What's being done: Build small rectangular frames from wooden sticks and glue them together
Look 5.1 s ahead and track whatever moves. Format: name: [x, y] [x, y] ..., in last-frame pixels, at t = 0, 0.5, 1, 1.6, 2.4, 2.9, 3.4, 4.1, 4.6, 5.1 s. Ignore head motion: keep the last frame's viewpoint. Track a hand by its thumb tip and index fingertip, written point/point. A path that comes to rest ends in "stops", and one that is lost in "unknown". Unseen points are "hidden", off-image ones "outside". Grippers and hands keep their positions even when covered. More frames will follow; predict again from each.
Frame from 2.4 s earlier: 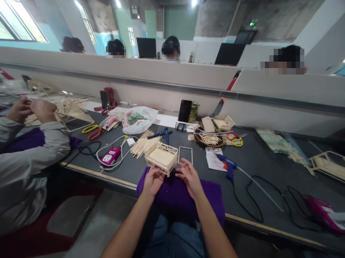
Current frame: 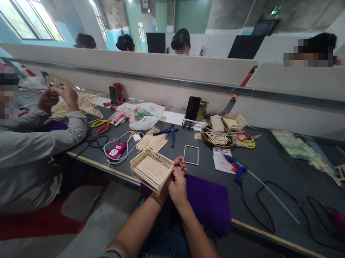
miniature wooden stick bench: [152, 171] [181, 155] [167, 148] [136, 156] [135, 157] [135, 157] [135, 157] [135, 157] [135, 157] hidden
rectangular wooden stick frame: [191, 155] [191, 155] [191, 155] [191, 155] [191, 155] [190, 154] [190, 153] [194, 145] stops
right hand: [167, 173]/[162, 169] [189, 163]/[188, 159] [182, 153]/[178, 150] [141, 171]/[142, 171] [202, 152]/[200, 153] [198, 154]/[198, 156] [199, 151]/[197, 154] [199, 146]/[197, 149] [173, 155]/[168, 152] [209, 145]/[206, 143]

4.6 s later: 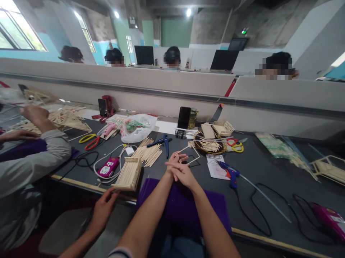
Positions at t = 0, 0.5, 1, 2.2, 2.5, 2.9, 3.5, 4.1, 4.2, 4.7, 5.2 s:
rectangular wooden stick frame: [188, 156] [187, 154] [186, 154] [190, 154] [190, 148] [190, 148] [189, 149] stops
left hand: [163, 159]/[164, 158] [178, 151]/[179, 151] [177, 151]/[179, 147] [178, 152]/[179, 152] [181, 154]/[180, 152] [181, 155]/[181, 152] [181, 154]/[182, 153] [182, 155]/[183, 152] [182, 155]/[182, 152] [185, 159]/[184, 157] [187, 161]/[186, 157]
right hand: [170, 169]/[164, 165] [203, 154]/[201, 152] [199, 156]/[196, 156] [204, 155]/[201, 153] [196, 157]/[195, 154] stops

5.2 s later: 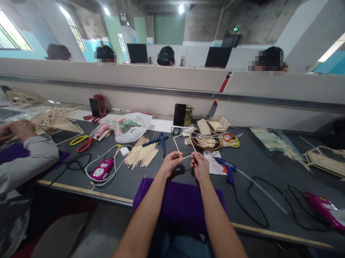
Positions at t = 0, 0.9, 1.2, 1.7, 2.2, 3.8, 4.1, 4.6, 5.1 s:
left hand: [183, 159]/[182, 155] [178, 154]/[179, 152] [178, 152]/[178, 152] [182, 154]/[184, 154] [185, 156]/[185, 156] [175, 150]/[177, 150] [174, 150]/[177, 151] [176, 150]/[177, 150] [179, 151]/[179, 151]
right hand: [194, 153]/[193, 153] [188, 155]/[187, 156] [190, 152]/[190, 152] [188, 146]/[186, 150] [186, 150]/[186, 155] [200, 148]/[196, 149] [198, 148]/[194, 148] [201, 147]/[195, 147] [202, 147]/[198, 148]

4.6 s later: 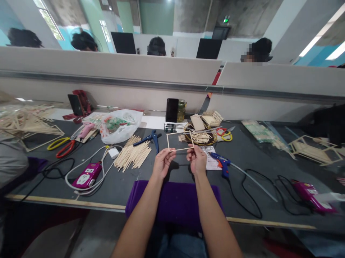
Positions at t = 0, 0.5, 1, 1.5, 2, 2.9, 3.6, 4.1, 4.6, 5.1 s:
rectangular wooden stick frame: [180, 141] [181, 140] [183, 141] [182, 142] [182, 142] [183, 143] [179, 145] [180, 143] [178, 155] [178, 156]
left hand: [169, 149]/[171, 149] [173, 150]/[173, 149] [174, 151]/[174, 150] [174, 151]/[174, 151] [174, 151]/[174, 151] [173, 151]/[173, 152] [171, 149]/[172, 150] [170, 150]/[172, 150] [170, 154]/[169, 155] [168, 157]/[169, 158]
right hand: [196, 145]/[189, 145] [197, 144]/[192, 145] [198, 144]/[194, 145] [200, 144]/[194, 145] [199, 144]/[194, 146] [198, 145]/[193, 146] [193, 143]/[190, 147] [195, 143]/[190, 146] [187, 157]/[187, 163] [188, 158]/[187, 163]

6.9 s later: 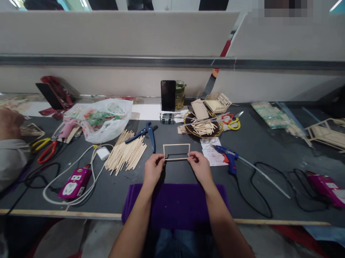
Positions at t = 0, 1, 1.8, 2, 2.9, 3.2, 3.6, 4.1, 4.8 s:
rectangular wooden stick frame: [176, 152] [177, 155] [177, 155] [177, 156] [177, 159] stops
left hand: [165, 159]/[166, 158] [162, 158]/[164, 155] [165, 160]/[167, 156] [165, 160]/[168, 157] [162, 157]/[166, 154] [150, 155]/[153, 151] [137, 161]/[136, 163] [134, 161]/[134, 162] [178, 170]/[179, 170]
right hand: [190, 157]/[187, 156] [194, 153]/[191, 154] [188, 150]/[187, 153] [187, 150]/[187, 154] [197, 148]/[195, 151] [207, 150]/[205, 150] [190, 159]/[187, 158] [195, 158]/[192, 157] [181, 164]/[179, 164]

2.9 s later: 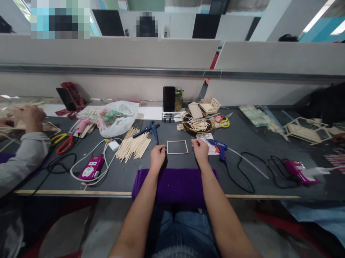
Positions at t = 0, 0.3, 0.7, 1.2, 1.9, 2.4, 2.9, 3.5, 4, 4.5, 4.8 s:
rectangular wooden stick frame: [177, 147] [177, 147] [177, 147] [177, 147] [177, 147] [179, 152] [175, 152] [176, 157] stops
thin wooden stick: hidden hidden hidden hidden [181, 147] [195, 148] [196, 144] [185, 145] [174, 149] stops
left hand: [164, 148]/[167, 146] [155, 145]/[157, 143] [143, 151]/[142, 153] [140, 151]/[140, 153] [177, 156]/[179, 157] [168, 147]/[169, 149] [170, 144]/[169, 142] [166, 153]/[165, 154] [166, 153]/[165, 154] [165, 154]/[166, 150] [166, 154]/[167, 148]
right hand: [193, 139]/[191, 143] [201, 139]/[199, 141] [187, 147]/[185, 147] [191, 146]/[189, 147] [180, 151]/[179, 152] [196, 142]/[195, 142] [194, 143]/[193, 141] [186, 147]/[184, 147] [174, 149]/[174, 150] stops

